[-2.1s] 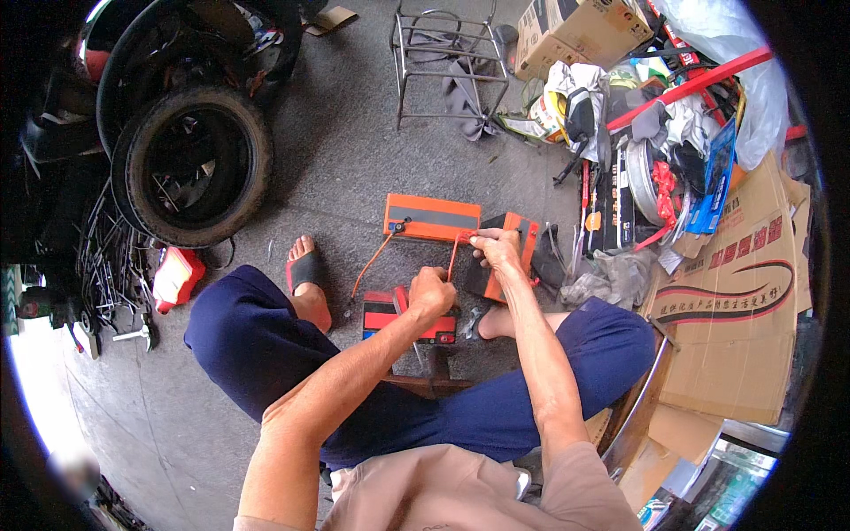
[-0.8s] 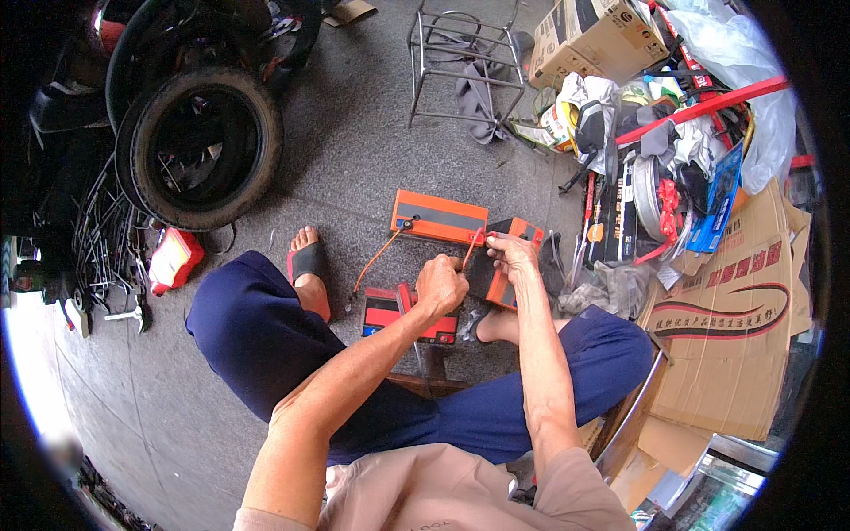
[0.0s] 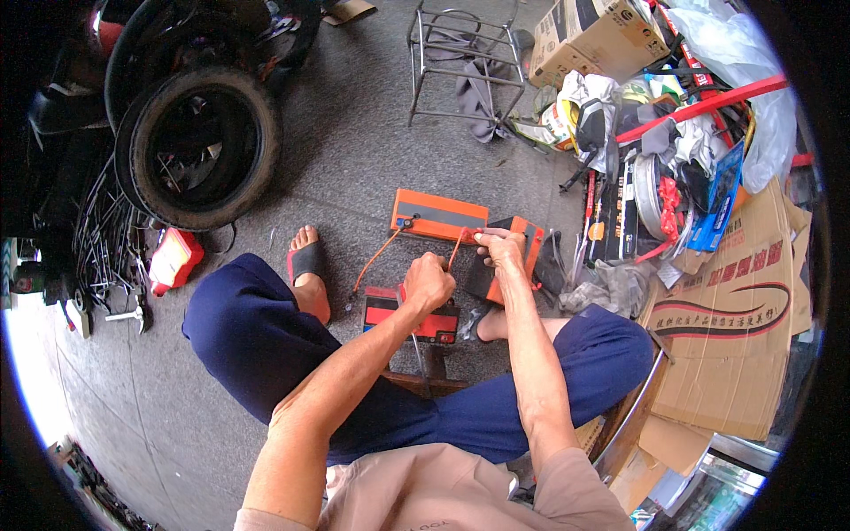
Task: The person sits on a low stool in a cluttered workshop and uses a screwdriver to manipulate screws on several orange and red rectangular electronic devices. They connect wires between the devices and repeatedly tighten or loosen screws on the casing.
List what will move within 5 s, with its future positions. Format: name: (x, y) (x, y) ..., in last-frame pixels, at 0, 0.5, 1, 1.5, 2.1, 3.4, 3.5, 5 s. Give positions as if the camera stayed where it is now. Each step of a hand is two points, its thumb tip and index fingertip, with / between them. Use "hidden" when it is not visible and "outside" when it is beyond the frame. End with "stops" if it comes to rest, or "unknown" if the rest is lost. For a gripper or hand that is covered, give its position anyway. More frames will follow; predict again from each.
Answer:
red-handled screwdriver: (408, 313) (408, 313) (408, 313) (408, 313) (408, 313) (408, 313) (408, 313) (453, 294)
left hand: (442, 276)/(446, 270) (440, 276)/(446, 269) (446, 283)/(449, 276) (450, 281)/(446, 276) (449, 282)/(449, 276) (452, 285)/(451, 280) (452, 285)/(451, 280) (444, 235)/(445, 241)
right hand: (477, 235)/(480, 230) (477, 236)/(482, 233) (474, 233)/(483, 237) (476, 231)/(484, 228) (478, 228)/(485, 234) (476, 231)/(482, 233) (476, 232)/(481, 234) (442, 312)/(459, 300)

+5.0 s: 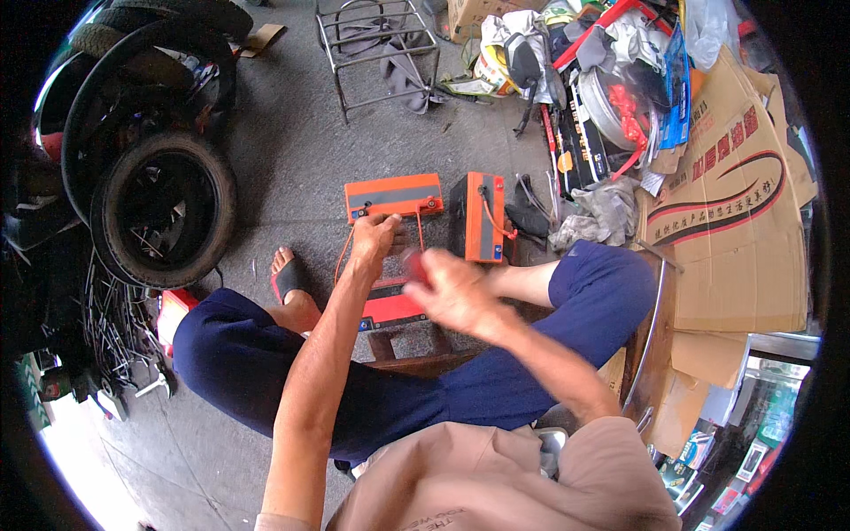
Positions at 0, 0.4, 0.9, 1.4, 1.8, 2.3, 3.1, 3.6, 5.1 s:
red-handled screwdriver: (414, 267) (514, 166) (478, 174) (469, 180) (466, 181) (459, 182) (449, 186) (452, 178) (447, 185)
left hand: (396, 214)/(401, 219) (407, 225)/(404, 216) (413, 229)/(419, 200) (417, 230)/(421, 201) (415, 231)/(420, 202) (416, 236)/(418, 203) (378, 282)/(383, 262) (406, 358)/(408, 346) (403, 314)/(423, 283)
right hand: (409, 288)/(424, 270) (523, 160)/(536, 150) (484, 173)/(502, 158) (476, 178)/(489, 164) (470, 181)/(484, 164) (467, 186)/(476, 155) (446, 165)/(461, 144) (456, 153)/(475, 144) (462, 172)/(474, 154)

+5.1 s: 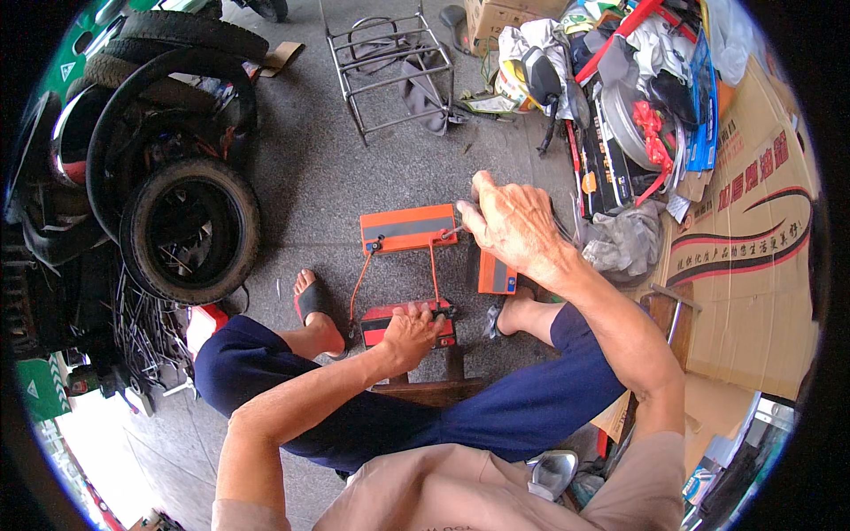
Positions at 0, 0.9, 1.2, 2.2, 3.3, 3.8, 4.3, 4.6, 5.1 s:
red-handled screwdriver: (460, 227) (468, 219) (476, 214) (476, 205) (471, 211) (454, 228) (473, 202) (441, 207) (400, 237)
short orange battery cable: (356, 284) (356, 284) (356, 284) (356, 284) (356, 284) (356, 284) (356, 284) (360, 276) (366, 265)
left hand: (420, 341)/(441, 312) (430, 342)/(444, 317) (429, 341)/(447, 303) (454, 338)/(468, 287) (461, 337)/(469, 285) (457, 337)/(468, 287) (446, 331)/(451, 296) (391, 246)/(386, 248) (380, 261)/(377, 243)
right hand: (473, 216)/(487, 196) (478, 199)/(498, 192) (480, 201)/(489, 178) (474, 204)/(487, 181) (469, 212)/(488, 195) (458, 221)/(474, 199) (465, 204)/(491, 191) (439, 216)/(464, 192) (399, 246)/(424, 224)

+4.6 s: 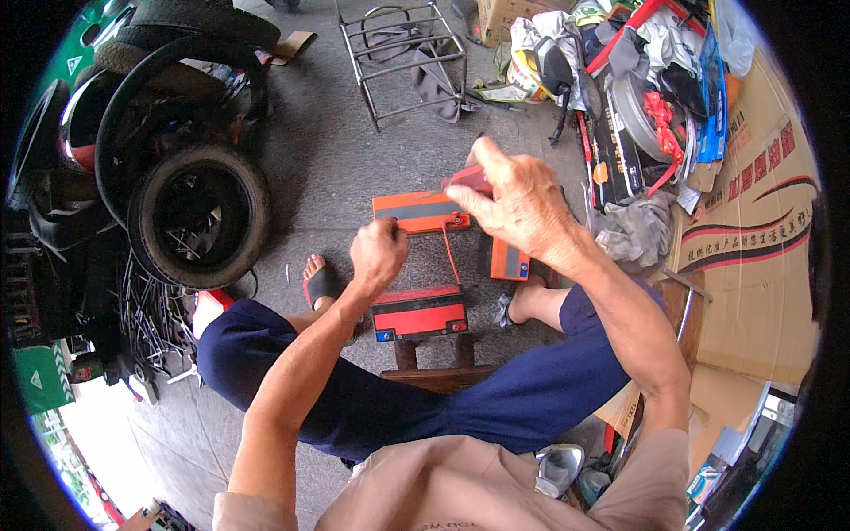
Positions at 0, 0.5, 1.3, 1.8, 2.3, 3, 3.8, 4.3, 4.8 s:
red-handled screwdriver: (454, 183) (413, 214) (404, 215) (409, 211) (404, 213) (378, 228) (376, 229) (373, 226) hidden
short orange battery cable: (374, 256) (384, 240) (382, 240) (382, 240) (378, 236) (377, 238) (380, 233) (371, 249) (376, 249)
left hand: (401, 229)/(396, 232) (389, 245)/(387, 227) (393, 248)/(386, 228) (392, 249)/(387, 229) (399, 252)/(386, 231) (396, 262)/(376, 241) (390, 250)/(380, 237) (360, 289)/(360, 271) (376, 296)/(381, 285)
right hand: (453, 192)/(478, 169) (411, 223)/(437, 201) (404, 226)/(419, 199) (411, 220)/(426, 195) (414, 222)/(417, 196) (384, 216)/(382, 190) (382, 223)/(375, 197) (368, 210)/(386, 188) (384, 206)/(390, 185)

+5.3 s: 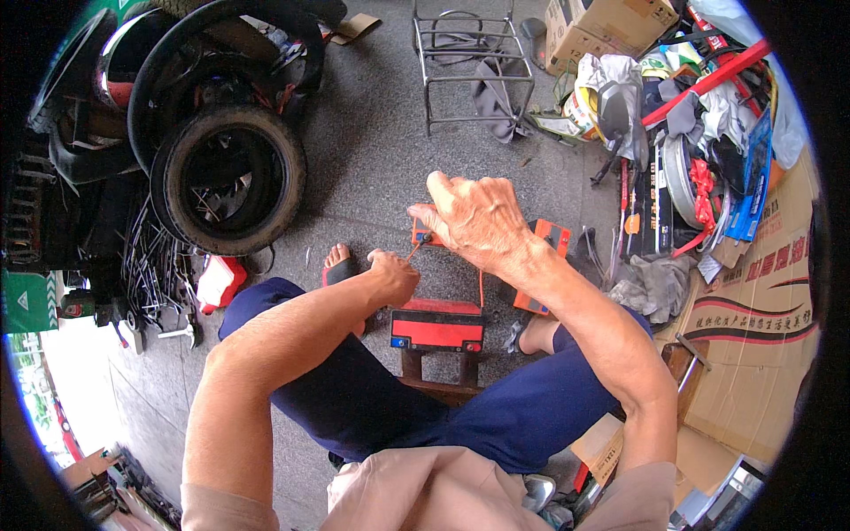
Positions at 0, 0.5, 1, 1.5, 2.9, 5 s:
left hand: (394, 296)/(399, 282) (395, 297)/(400, 280) (402, 295)/(404, 279) (401, 296)/(403, 280) (398, 290)/(401, 283) (411, 288)/(413, 274)
right hand: (429, 215)/(443, 193) (420, 209)/(434, 191) (414, 212)/(429, 191) (419, 215)/(434, 189) (420, 215)/(434, 188) (413, 226)/(416, 203)

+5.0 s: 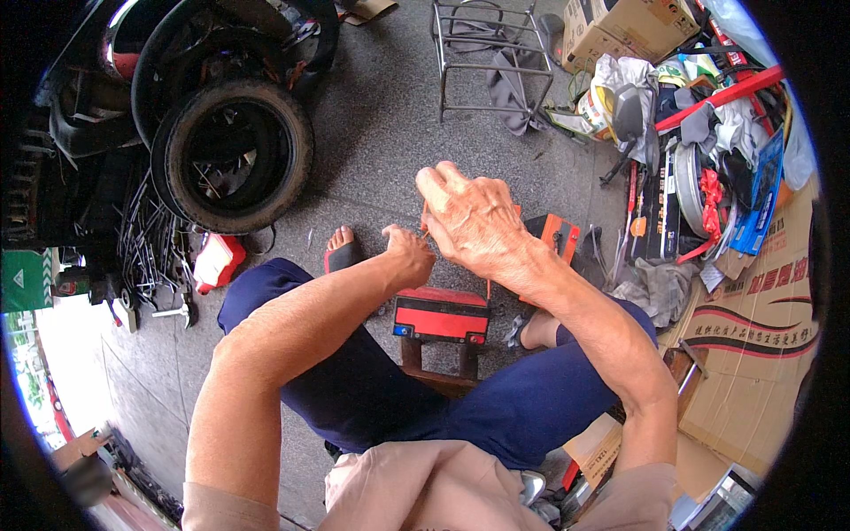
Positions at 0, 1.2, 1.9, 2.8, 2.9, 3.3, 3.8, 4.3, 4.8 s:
red-handled screwdriver: hidden hidden (692, 442) (664, 452) stops
short orange battery cable: (425, 238) hidden (423, 224) (399, 249) (409, 245) stops
short orange battery cable: hidden hidden hidden (573, 281) (573, 281) (553, 255) (649, 276) (636, 344) (436, 318)
left hand: (416, 275)/(419, 261) (406, 264)/(407, 250) (422, 270)/(425, 250) (376, 292)/(387, 267) (415, 285)/(425, 263) (462, 279)/(474, 252) (480, 266)/(503, 230) (470, 270)/(494, 266) (488, 278)/(488, 277)
right hand: (430, 212)/(435, 188) (407, 200)/(416, 172) (686, 454)/(684, 455) (681, 432)/(690, 428) (659, 376)/(668, 374) (551, 266)/(563, 261) (625, 293)/(627, 296) (609, 355)/(610, 351) (442, 343)/(444, 336)

